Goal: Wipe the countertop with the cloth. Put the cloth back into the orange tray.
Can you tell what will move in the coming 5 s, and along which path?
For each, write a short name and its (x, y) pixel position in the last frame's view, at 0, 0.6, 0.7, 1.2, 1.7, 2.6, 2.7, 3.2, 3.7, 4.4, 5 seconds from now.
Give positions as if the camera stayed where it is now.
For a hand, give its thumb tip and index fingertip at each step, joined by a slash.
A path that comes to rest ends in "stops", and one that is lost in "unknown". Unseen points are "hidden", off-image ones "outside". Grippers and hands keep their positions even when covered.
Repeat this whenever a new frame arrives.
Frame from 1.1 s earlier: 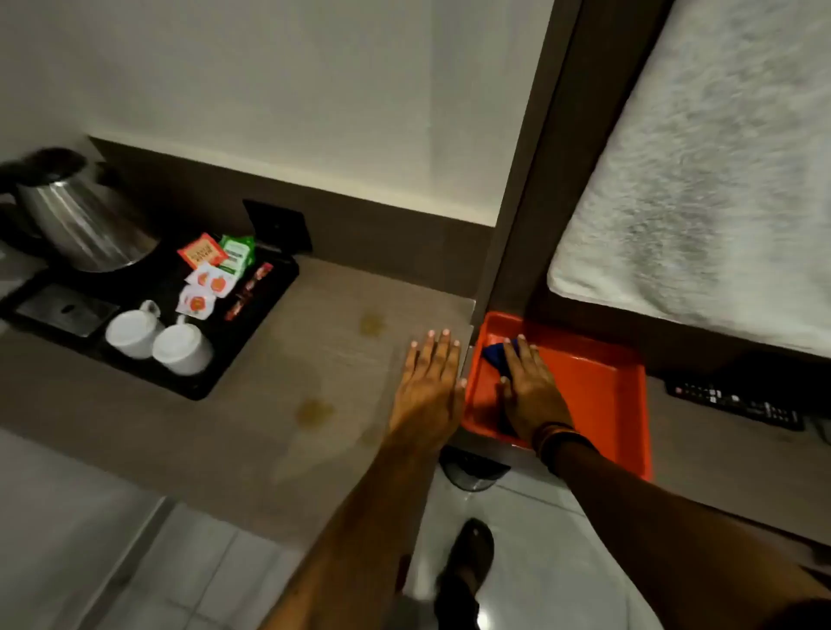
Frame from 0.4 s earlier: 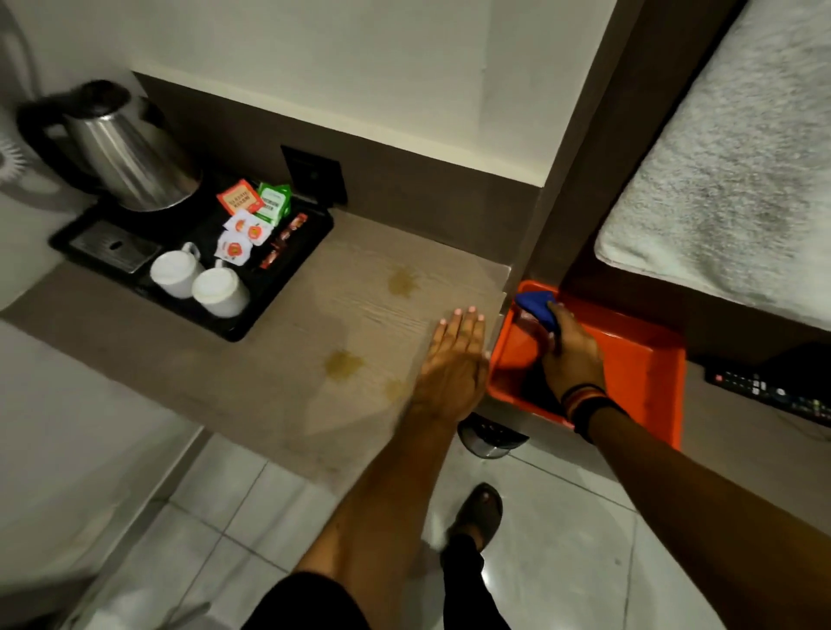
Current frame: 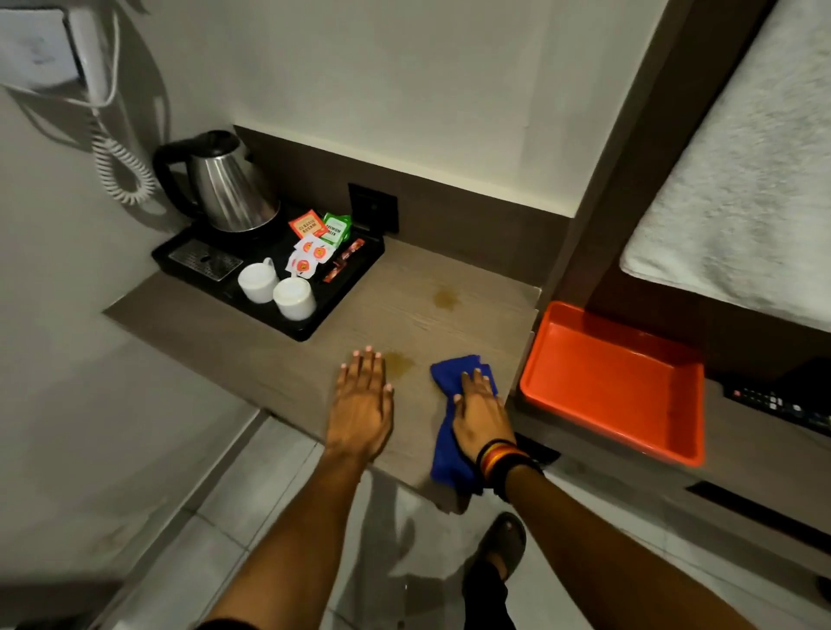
blue cloth: (454, 416) (414, 379) (420, 403) (409, 408) (425, 354) (464, 322) (434, 318) (452, 360) (446, 376) (438, 455) (574, 333)
left hand: (388, 382)/(375, 350) (342, 374)/(332, 345) (344, 373)/(333, 346) (344, 374)/(333, 346) (353, 356)/(344, 328) (352, 354)/(343, 326) (353, 354)/(343, 325) (332, 363)/(330, 336) (335, 364)/(328, 332) (366, 422)/(371, 371) (522, 351)/(518, 325)
right hand: (461, 395)/(469, 369) (393, 355)/(387, 333) (392, 386)/(380, 363) (380, 397)/(367, 372) (401, 337)/(396, 315) (443, 296)/(445, 282) (413, 300)/(414, 282) (428, 336)/(425, 316) (422, 358)/(413, 335) (437, 446)/(416, 413) (587, 344)/(577, 319)

